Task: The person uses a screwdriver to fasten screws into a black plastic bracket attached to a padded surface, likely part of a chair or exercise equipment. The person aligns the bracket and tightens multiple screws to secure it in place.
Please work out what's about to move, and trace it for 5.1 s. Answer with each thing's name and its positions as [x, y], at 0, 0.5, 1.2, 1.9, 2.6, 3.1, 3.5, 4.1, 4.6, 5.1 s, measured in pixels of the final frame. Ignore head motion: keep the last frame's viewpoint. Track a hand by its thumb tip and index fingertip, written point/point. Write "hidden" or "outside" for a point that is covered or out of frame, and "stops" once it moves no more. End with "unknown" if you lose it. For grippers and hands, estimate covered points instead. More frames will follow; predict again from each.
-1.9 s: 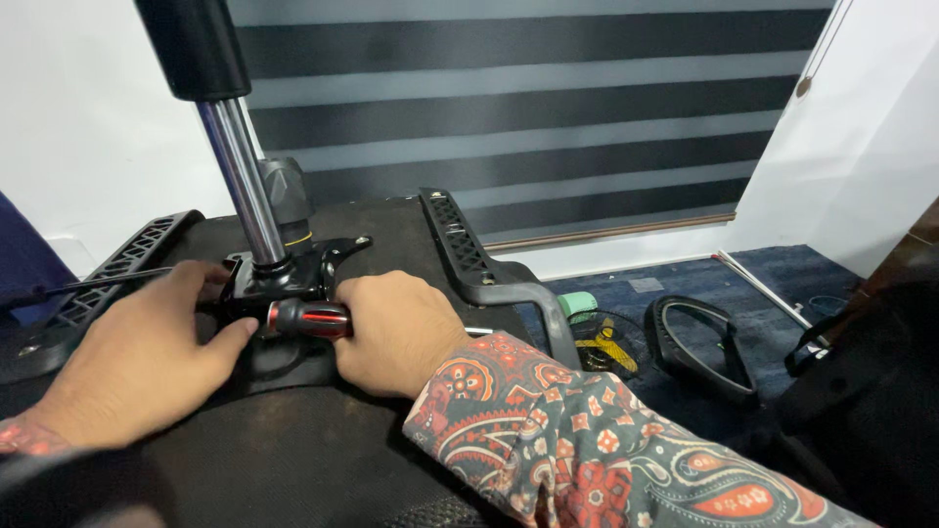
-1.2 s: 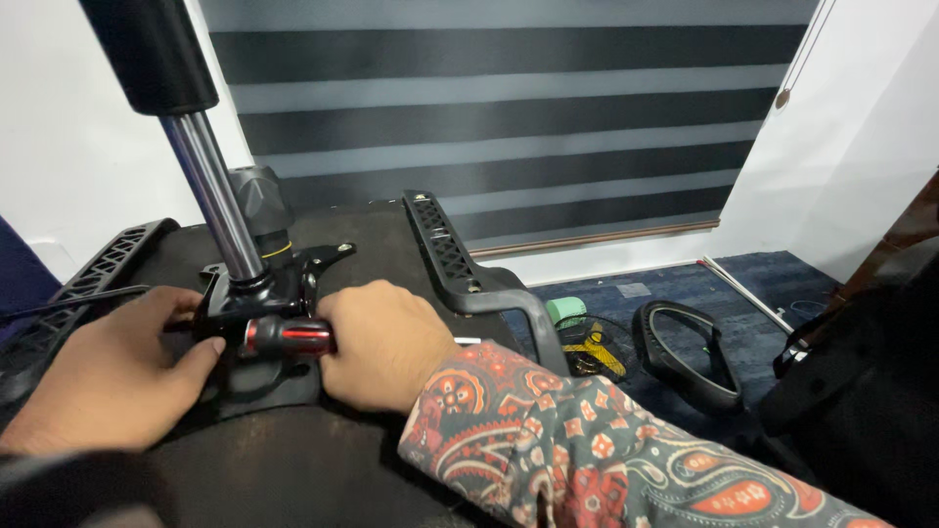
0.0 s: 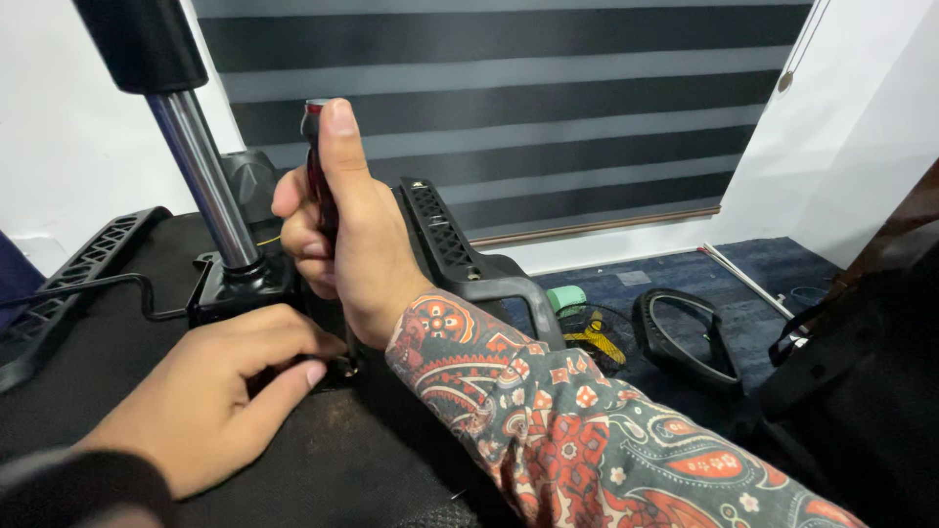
red and black screwdriver: [329, 223] [311, 236] [312, 214] [317, 238] [298, 237] [282, 233] [279, 229] [285, 228] [298, 222] [301, 224]
left hand: [315, 382]/[332, 355] [332, 362]/[349, 355] [333, 341]/[337, 340] [343, 350]/[363, 339] [318, 346]/[340, 328] [316, 349]/[327, 331] [313, 352]/[322, 344] [317, 347]/[322, 343] [332, 345]/[342, 324] [332, 345]/[338, 337]
right hand: [353, 112]/[293, 215] [320, 129]/[276, 233] [248, 87]/[257, 128] [287, 82]/[278, 172] [288, 123]/[252, 213] [254, 236]/[279, 269] [249, 234]/[271, 271] [260, 231]/[283, 275] [269, 249]/[275, 264] [285, 262]/[290, 261]

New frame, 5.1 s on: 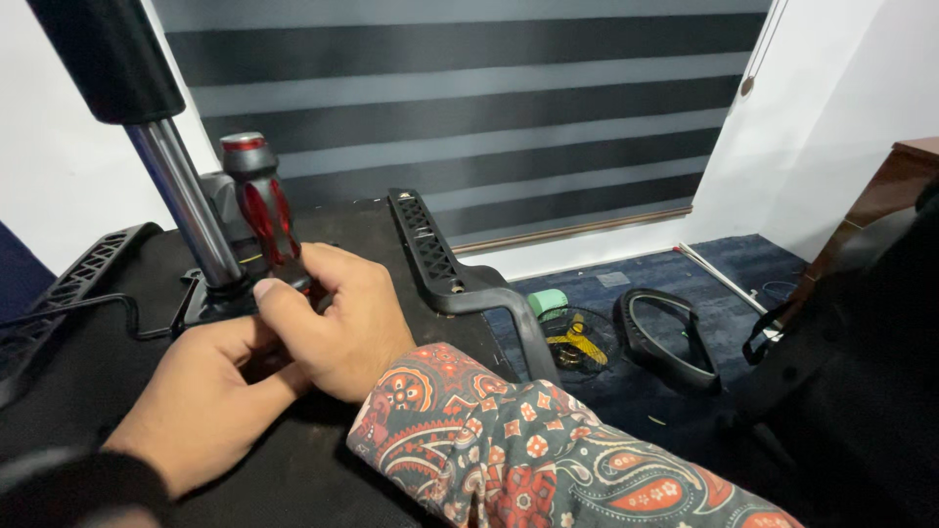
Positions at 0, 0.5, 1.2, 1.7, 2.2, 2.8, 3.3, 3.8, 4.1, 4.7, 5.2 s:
red and black screwdriver: [280, 252] [279, 267] [271, 267] [299, 267] [305, 259] [294, 246] [277, 251] [287, 258] [276, 248] [255, 248] [249, 251]
left hand: [316, 365]/[322, 355] [316, 359]/[313, 359] [319, 374]/[320, 361] [326, 373]/[329, 363] [329, 369]/[336, 363] [329, 358]/[324, 356] [311, 342]/[314, 329] [309, 347]/[315, 348] [305, 350]/[320, 343] [300, 352]/[310, 346] [301, 345]/[309, 333]
right hand: [265, 291]/[270, 288] [255, 302]/[289, 304] [252, 304]/[296, 307] [267, 302]/[287, 298] [266, 295]/[295, 302] [273, 293]/[315, 297] [263, 297]/[293, 294] [254, 294]/[284, 274] [260, 273]/[284, 255] [249, 285]/[257, 263] [249, 294]/[255, 272]

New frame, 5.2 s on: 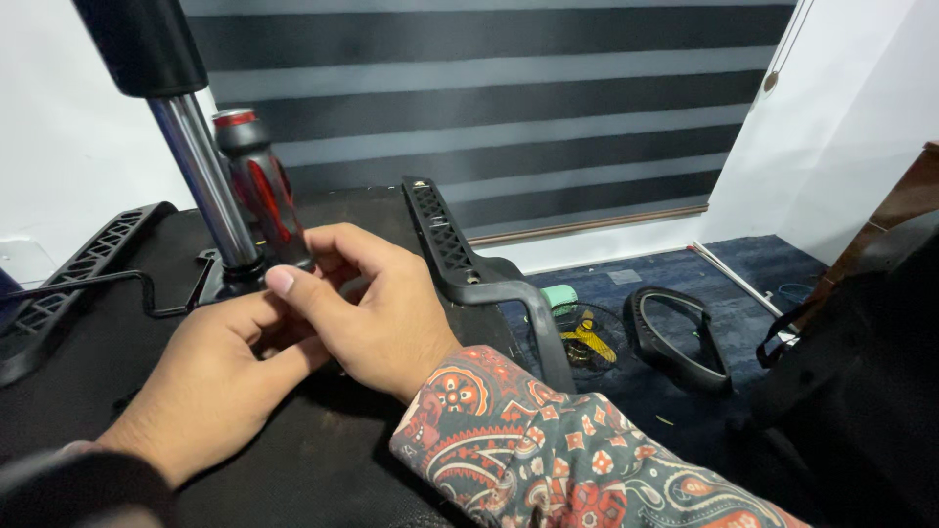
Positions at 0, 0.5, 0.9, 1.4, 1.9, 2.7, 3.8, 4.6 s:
red and black screwdriver: [285, 238] [303, 238] [295, 244] [342, 230] [389, 205] [456, 231] [348, 232] [321, 237]
small metal screw: [342, 370] [343, 371] [334, 381] [323, 394] [323, 394] [323, 394] [323, 394] [332, 392]
left hand: [330, 335]/[335, 323] [341, 336]/[348, 324] [339, 335]/[350, 310] [251, 302]/[252, 286] [244, 327]/[208, 278] [191, 343]/[164, 320] [319, 367]/[325, 365] [325, 357]/[342, 355]
right hand: [285, 281]/[289, 259] [290, 281]/[291, 269] [289, 286]/[294, 269] [327, 257]/[325, 269] [374, 207]/[377, 238] [448, 238]/[476, 249] [349, 243]/[326, 233] [324, 265]/[299, 243]

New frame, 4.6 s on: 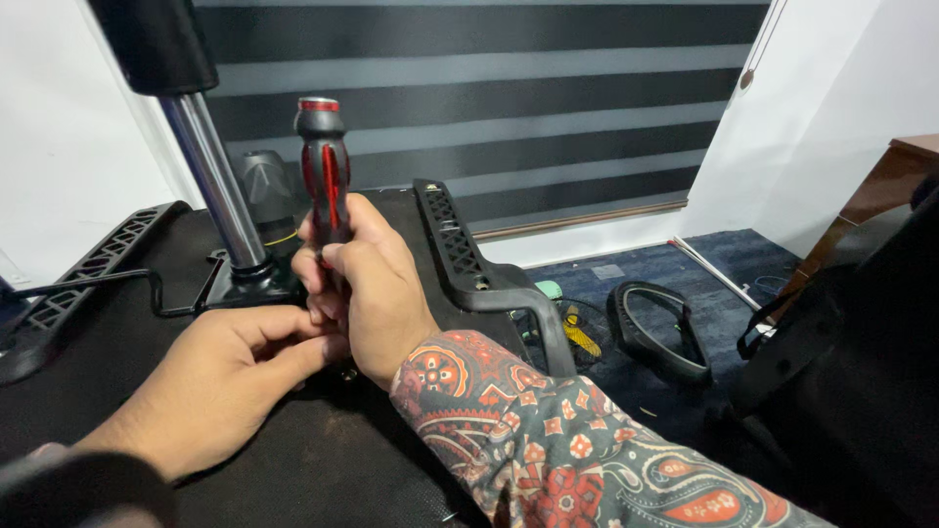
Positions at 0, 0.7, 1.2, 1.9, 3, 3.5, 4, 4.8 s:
red and black screwdriver: [330, 227] [304, 232] [308, 236] [307, 233] [315, 231] [324, 230] [324, 232] [316, 228]
small metal screw: [349, 374] [353, 371] [355, 371] [354, 369] [350, 371] [352, 371] [345, 368] [349, 355]
left hand: [332, 346]/[348, 346] [329, 358]/[348, 347] [336, 350]/[327, 354] [351, 345]/[364, 344] [349, 342]/[356, 335] [347, 343]/[351, 344] [352, 344]/[363, 330] [342, 330]/[341, 324]
right hand: [333, 255]/[308, 234] [285, 260]/[274, 271] [279, 282]/[278, 289] [294, 288]/[287, 285] [311, 288]/[323, 281] [314, 293]/[319, 284] [306, 279]/[332, 271] [309, 244]/[332, 231]

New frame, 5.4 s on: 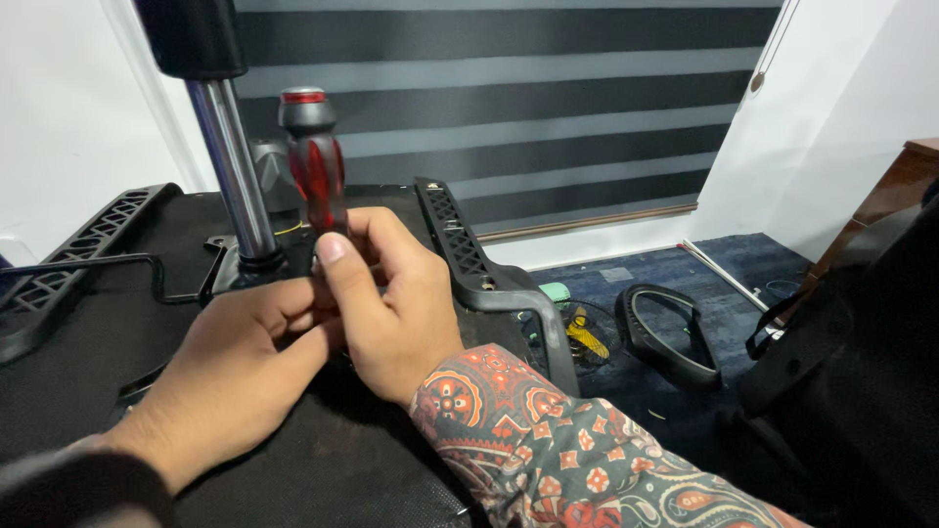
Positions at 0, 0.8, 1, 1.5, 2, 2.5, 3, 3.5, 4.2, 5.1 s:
red and black screwdriver: [327, 224] [342, 229] [338, 225] [344, 228] [328, 229] [348, 233] [334, 225] [348, 227] [347, 220] [316, 222]
left hand: [344, 325]/[349, 322] [341, 322]/[337, 334] [346, 323]/[342, 332] [346, 330]/[352, 321] [350, 333]/[344, 331] [346, 333]/[351, 327] [352, 330]/[360, 323] [352, 337]/[355, 333] [349, 362]/[349, 340] [351, 356]/[348, 331]
right hand: [320, 246]/[321, 235] [309, 254]/[319, 259] [300, 262]/[316, 262] [318, 255]/[325, 262] [308, 257]/[323, 262] [311, 255]/[330, 252] [313, 252]/[318, 251] [313, 253]/[324, 261] [307, 251]/[323, 251] [299, 257]/[311, 249]

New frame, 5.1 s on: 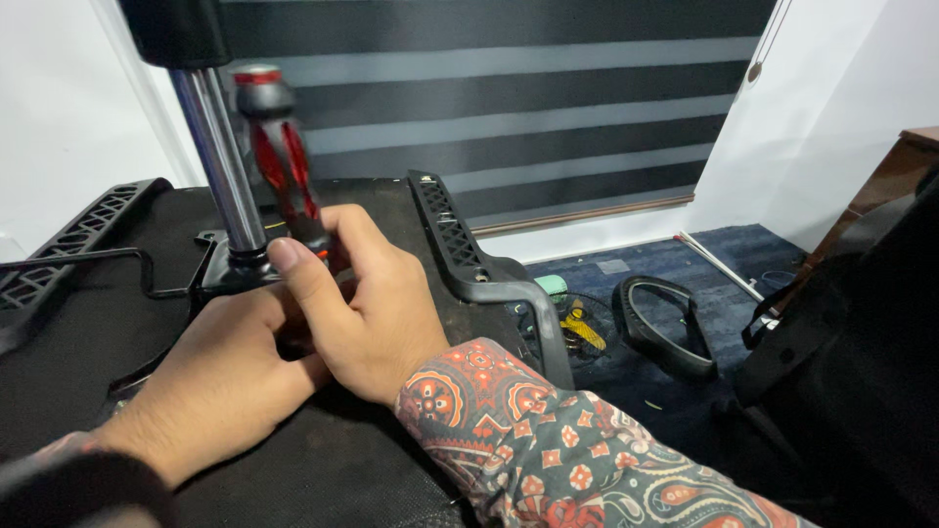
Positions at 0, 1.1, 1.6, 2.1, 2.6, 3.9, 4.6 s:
red and black screwdriver: [302, 214] [311, 215] [323, 217] [367, 216] [331, 217] [301, 217] [294, 217]
left hand: [342, 350]/[340, 324] [341, 350]/[339, 331] [341, 355]/[342, 327] [353, 366]/[335, 340] [334, 334]/[339, 328] [334, 322]/[338, 326] [327, 331]/[315, 343]
right hand: [285, 250]/[299, 242] [287, 251]/[303, 232] [296, 249]/[309, 230] [339, 223]/[320, 213] [290, 258]/[281, 241] [282, 274]/[277, 283] [280, 272]/[285, 288]

